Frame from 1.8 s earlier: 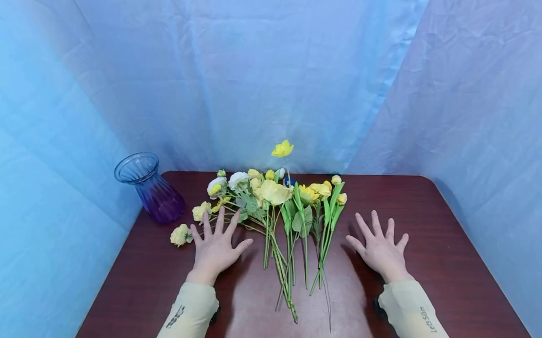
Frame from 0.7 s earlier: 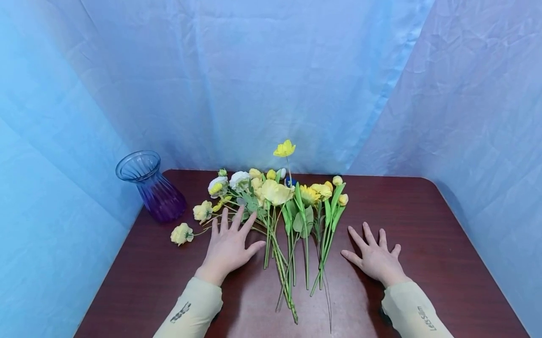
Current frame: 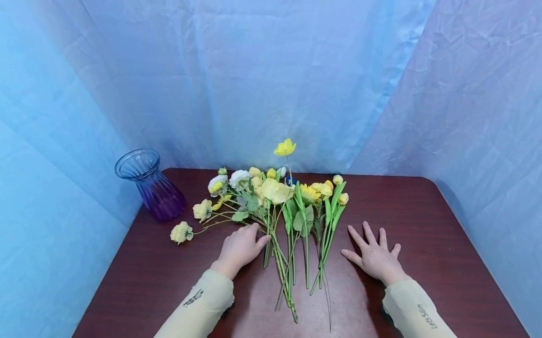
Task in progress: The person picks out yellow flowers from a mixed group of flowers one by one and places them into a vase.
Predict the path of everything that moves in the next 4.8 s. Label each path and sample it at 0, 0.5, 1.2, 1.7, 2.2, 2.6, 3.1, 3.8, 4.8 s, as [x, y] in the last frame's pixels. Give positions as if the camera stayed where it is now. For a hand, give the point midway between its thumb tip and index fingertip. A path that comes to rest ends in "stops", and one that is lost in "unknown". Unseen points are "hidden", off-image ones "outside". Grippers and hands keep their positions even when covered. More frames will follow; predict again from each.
yellow tulip with green leaves: [268, 214] [265, 212] [244, 167] [217, 144] [179, 125] [164, 133] [163, 144] [170, 148] [170, 147]
left hand: [267, 236] [265, 234] [227, 212] [182, 173] [152, 153] [150, 159] [149, 168] [145, 173] [154, 156]

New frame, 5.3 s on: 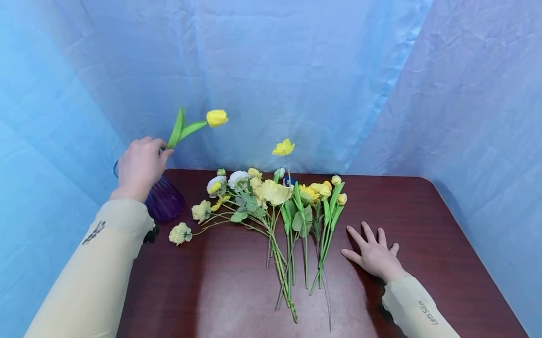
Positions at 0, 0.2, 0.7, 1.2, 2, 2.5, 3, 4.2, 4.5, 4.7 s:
yellow tulip with green leaves: [172, 144] [160, 143] [154, 158] [150, 165] stops
branching yellow poppy stem: [274, 219] [274, 219] [274, 219] [274, 219] [274, 219] [275, 217] [273, 215] [270, 199] [267, 195] [267, 195]
white flower sprig with leaves: [244, 200] [244, 200] [244, 200] [244, 200] [244, 200] [244, 200] [244, 200] [245, 179] [244, 175] [243, 174]
left hand: [173, 151] [163, 152] [146, 161] [182, 169] [269, 206] [278, 213] [281, 215] [280, 190] [274, 185] [273, 186]

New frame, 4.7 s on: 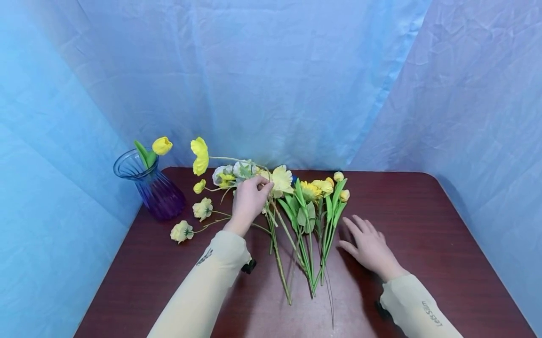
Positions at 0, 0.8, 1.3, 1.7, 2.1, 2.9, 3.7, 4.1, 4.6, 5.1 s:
branching yellow poppy stem: [268, 192] [269, 195] [272, 199] [276, 200] [278, 202] [283, 199] [287, 199] [286, 197] [287, 199] [286, 195]
white flower sprig with leaves: [242, 173] [243, 173] [247, 185] [241, 185] [216, 181] [186, 194] [186, 199] [182, 204] stops
left hand: [274, 183] [270, 188] [268, 208] [250, 202] [212, 192] [182, 215] [160, 234] [179, 220] [277, 244] [287, 255]
right hand: [341, 229] [290, 240] [293, 240] [295, 240] [299, 241] [305, 241] [305, 240] [297, 236] [288, 237] [282, 237]

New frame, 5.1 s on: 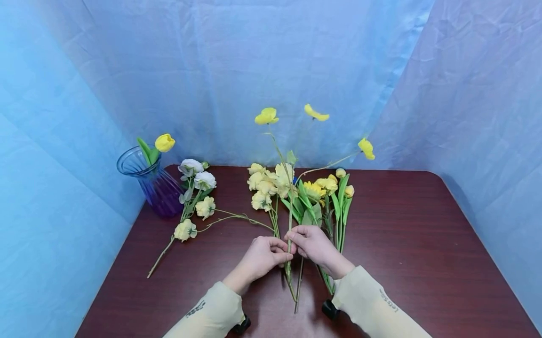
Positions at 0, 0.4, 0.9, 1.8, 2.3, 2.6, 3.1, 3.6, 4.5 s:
branching yellow poppy stem: [291, 192] [288, 189] [286, 165] [268, 102] [245, 102] [232, 99] [193, 91] [178, 102] [159, 105]
left hand: [293, 254] [281, 253] [264, 242] [213, 171] [184, 159] [173, 147] [151, 143] [151, 154] [151, 162]
right hand: [288, 236] [294, 238] [304, 242] [329, 239] [360, 240] [357, 243] [357, 244] unknown

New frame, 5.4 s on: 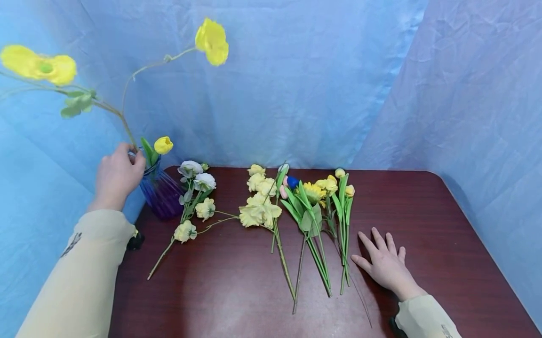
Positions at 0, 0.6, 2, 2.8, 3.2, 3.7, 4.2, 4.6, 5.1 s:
branching yellow poppy stem: [119, 114] [128, 153] [147, 161] stops
large pale yellow ruffled flower: [258, 214] [258, 214] [258, 214] [258, 214] [265, 214] [246, 190] [230, 188] [225, 183] [213, 170]
left hand: [140, 152] [138, 153] [201, 201] [269, 192] [274, 193] [265, 206] [251, 213] [244, 216] [226, 199]

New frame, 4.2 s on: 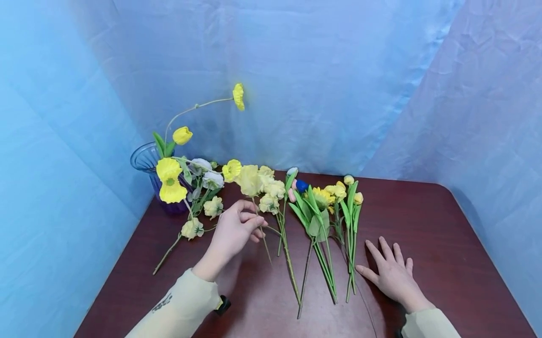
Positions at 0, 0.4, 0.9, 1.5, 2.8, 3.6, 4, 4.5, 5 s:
large pale yellow ruffled flower: [252, 189] [253, 183] [244, 170] [196, 158] [140, 162] [179, 173] [218, 183] [254, 182] [259, 156]
left hand: [262, 214] [257, 217] [241, 199] [199, 180] [152, 192] [189, 201] [216, 206] [249, 204] [253, 178]

